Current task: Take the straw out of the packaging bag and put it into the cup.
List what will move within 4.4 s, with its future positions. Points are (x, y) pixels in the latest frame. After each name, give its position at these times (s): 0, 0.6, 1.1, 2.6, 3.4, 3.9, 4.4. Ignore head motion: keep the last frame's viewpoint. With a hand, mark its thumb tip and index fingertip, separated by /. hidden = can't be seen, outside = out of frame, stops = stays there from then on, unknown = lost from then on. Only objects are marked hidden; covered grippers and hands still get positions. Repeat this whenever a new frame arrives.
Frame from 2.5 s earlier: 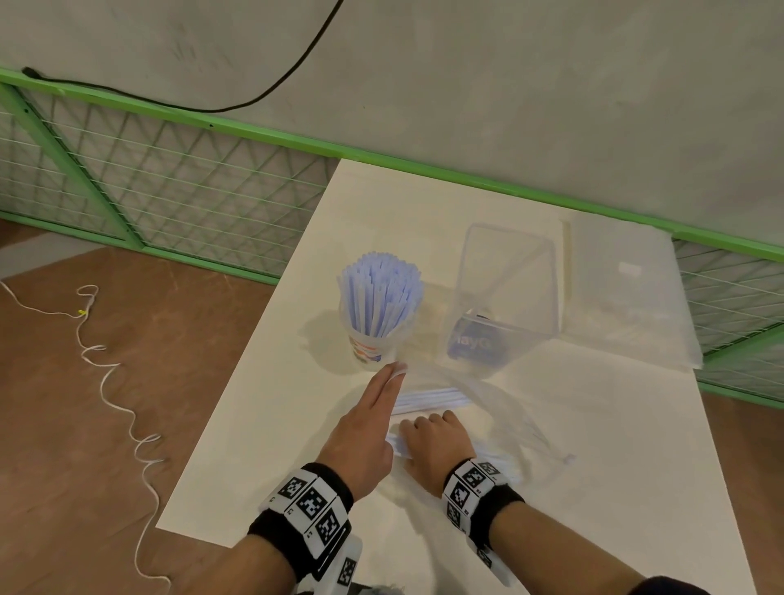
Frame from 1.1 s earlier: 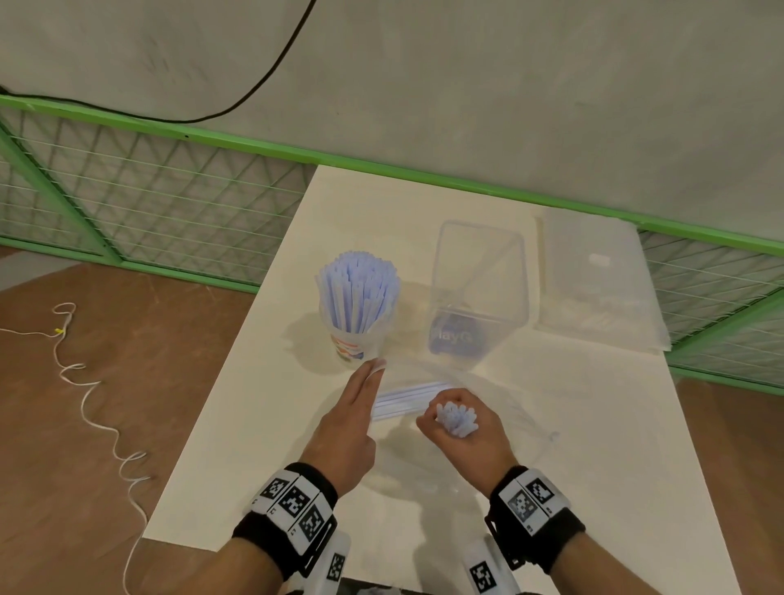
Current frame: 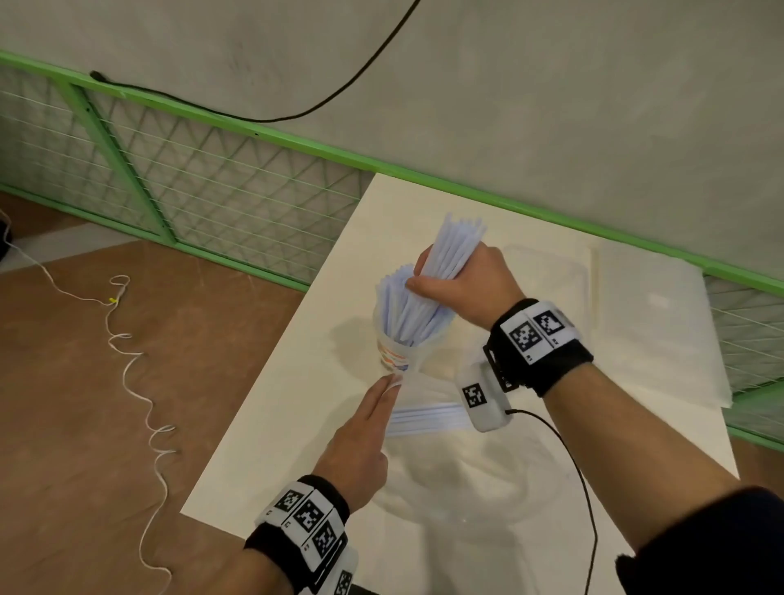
bunch of blue straws: (436, 277) (401, 304) hidden hidden hidden hidden hidden
bunch of blue straws: (429, 418) (429, 418) (429, 418) (433, 438) (484, 435) (552, 403) (511, 431)
left hand: (369, 453)/(401, 381) (374, 448)/(408, 377) (373, 450)/(405, 379) (376, 447)/(410, 372) (400, 444)/(426, 373) (388, 433)/(433, 389) (406, 471)/(381, 476)
right hand: (411, 279)/(420, 276) (404, 324)/(407, 275) (400, 327)/(408, 264) (425, 433)/(434, 431) (459, 439)/(472, 453) (523, 400)/(529, 401) (485, 435)/(488, 440)

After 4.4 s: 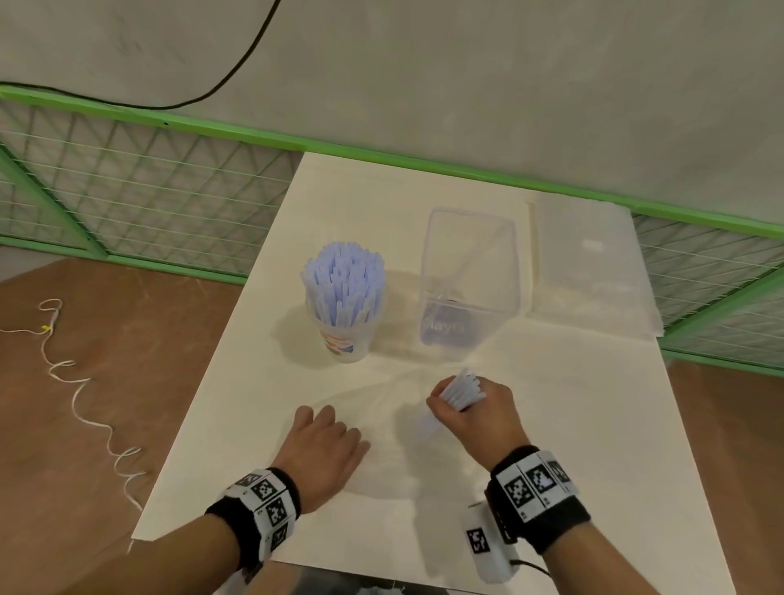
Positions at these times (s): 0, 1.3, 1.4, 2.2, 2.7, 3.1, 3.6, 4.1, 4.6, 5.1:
bunch of blue straws: (458, 394) (391, 278) (380, 263) hidden hidden hidden hidden hidden hidden hidden
left hand: (363, 450)/(341, 460) (356, 286)/(364, 247) (346, 278)/(362, 246) (327, 271)/(346, 236) (332, 295)/(326, 241) (322, 291)/(336, 260) (313, 294)/(322, 250) (310, 273)/(311, 250) (280, 325)/(284, 284) unknown
right hand: (433, 402)/(436, 406) (363, 276)/(372, 278) (352, 259)/(357, 260) (352, 296)/(352, 247) (348, 284)/(340, 269) (349, 308)/(339, 273) (345, 336)/(352, 280) (336, 243)/(339, 218) (280, 262)/(295, 228) unknown

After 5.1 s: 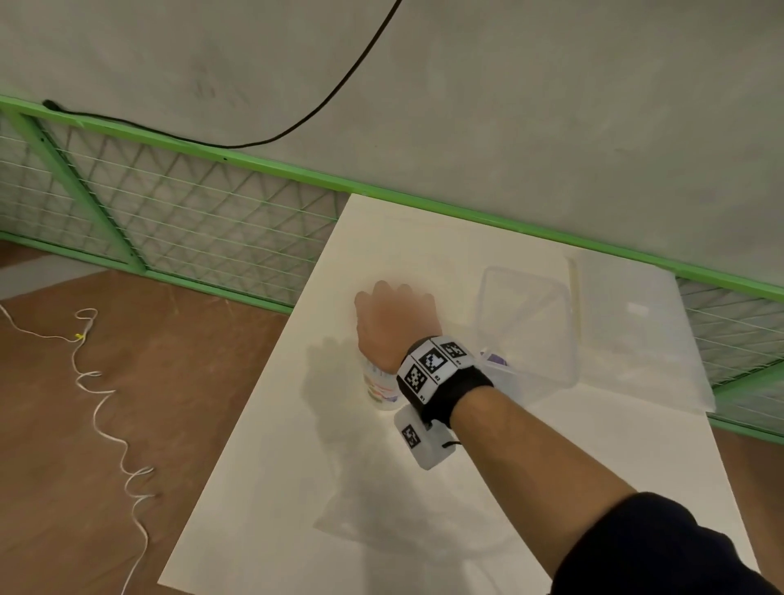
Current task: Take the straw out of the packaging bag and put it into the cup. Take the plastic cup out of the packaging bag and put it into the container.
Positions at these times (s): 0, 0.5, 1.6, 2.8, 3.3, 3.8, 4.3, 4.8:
thin clear straw packaging bag: (419, 505) (419, 505) hidden (462, 481) stops
zip bag of clear wrapped straws: (642, 330) (642, 330) (642, 330) hidden hidden hidden (566, 451) (569, 424)

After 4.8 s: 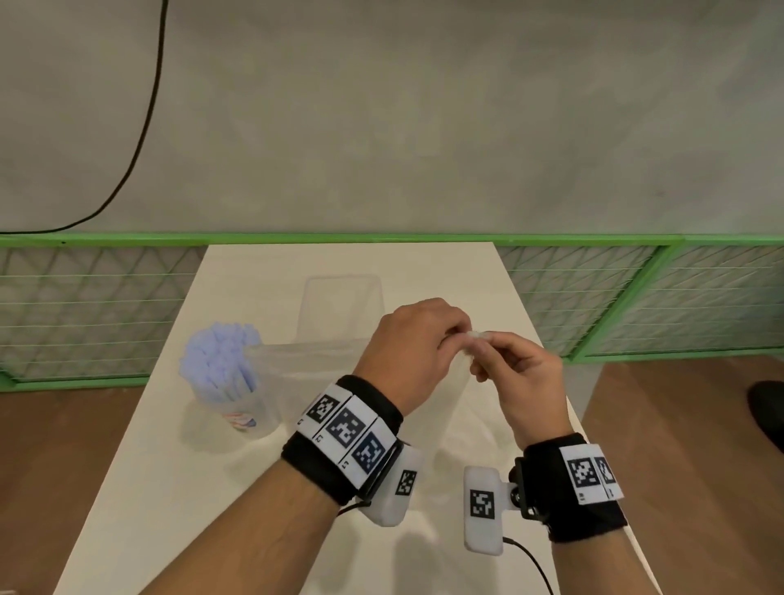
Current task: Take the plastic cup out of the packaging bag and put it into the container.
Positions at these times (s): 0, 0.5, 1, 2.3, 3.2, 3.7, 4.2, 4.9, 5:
zip bag of clear wrapped straws: (349, 386) (378, 404) (362, 401) (378, 428) (379, 436) (374, 425) (370, 417) stops
left hand: (473, 332)/(467, 337) (321, 330)/(318, 334) (293, 341)/(302, 329) (342, 407)/(359, 368) (315, 414)/(345, 403) (326, 459)/(317, 425) (313, 424)/(325, 422) (345, 454)/(326, 444) (339, 453)/(330, 447)
right hand: (475, 344)/(471, 342) (479, 334)/(473, 334) (486, 318)/(491, 309) (414, 398)/(389, 371) (461, 432)/(416, 397) (442, 408)/(432, 404) (425, 416)/(428, 410) (412, 430)/(413, 426) (419, 435)/(408, 432)

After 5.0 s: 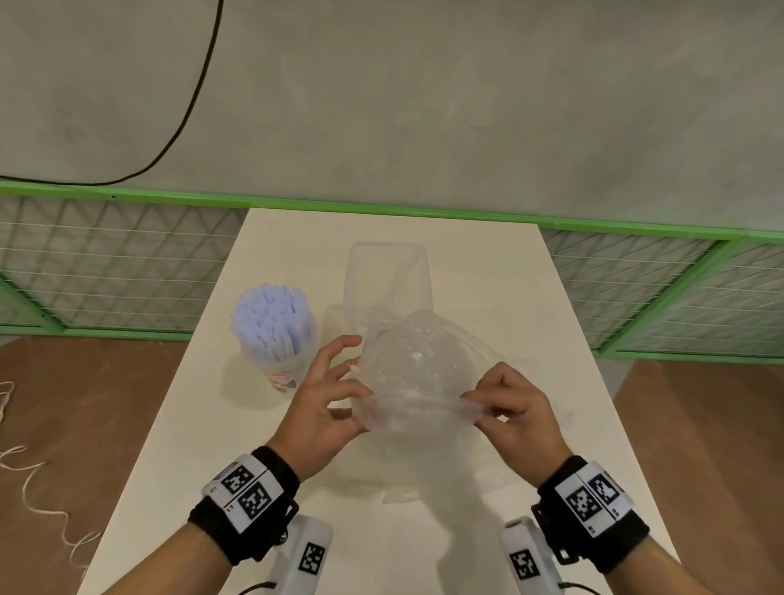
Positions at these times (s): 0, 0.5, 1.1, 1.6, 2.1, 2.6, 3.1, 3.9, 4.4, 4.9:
zip bag of clear wrapped straws: (419, 384) (416, 391) (419, 403) (420, 411) (418, 415) (417, 415) (414, 420) (411, 420) (410, 413) (415, 384)
left hand: (387, 420)/(379, 414) (384, 442)/(384, 436) (363, 422)/(366, 373) (383, 385)/(390, 349) (387, 356)/(391, 343) (384, 362)/(408, 361) (373, 391)/(384, 375) (357, 394)/(364, 394) (367, 455)/(371, 391) (398, 458)/(374, 381)
right hand: (461, 411)/(454, 407) (456, 426)/(453, 439) (448, 460)/(457, 344) (449, 474)/(441, 332) (450, 483)/(440, 336) (448, 477)/(439, 354) (446, 482)/(434, 357) (446, 483)/(434, 362) (434, 489)/(437, 387) (416, 456)/(435, 389)

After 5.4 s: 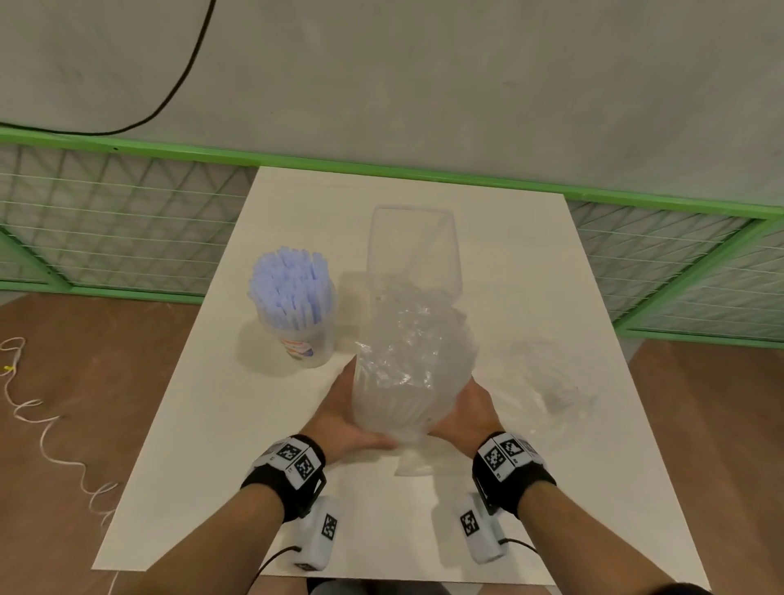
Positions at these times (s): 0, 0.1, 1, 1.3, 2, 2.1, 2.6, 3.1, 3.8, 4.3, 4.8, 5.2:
zip bag of clear wrapped straws: (412, 366) (410, 366) (366, 360) (359, 355) (350, 351) (352, 352) (362, 358) (361, 357) (358, 353) stops
bunch of clear wrapped straws: hidden hidden hidden hidden (410, 341) (412, 339) (425, 327) (441, 300) (445, 224) (404, 248) stops
left hand: (409, 447)/(381, 365) (406, 448)/(371, 353) (373, 420)/(353, 377) (368, 412)/(350, 373) (367, 406)/(341, 365) (365, 406)/(339, 365) stops
right hand: (408, 425)/(434, 359) (406, 425)/(432, 361) (413, 382)/(423, 328) (408, 362)/(415, 326) (403, 331)/(408, 317) (404, 331)/(406, 311) (416, 296)/(426, 277) (463, 223)/(477, 203) (472, 132)/(473, 124) (449, 280)/(436, 252) (399, 333)/(396, 284) (392, 331)/(392, 304)

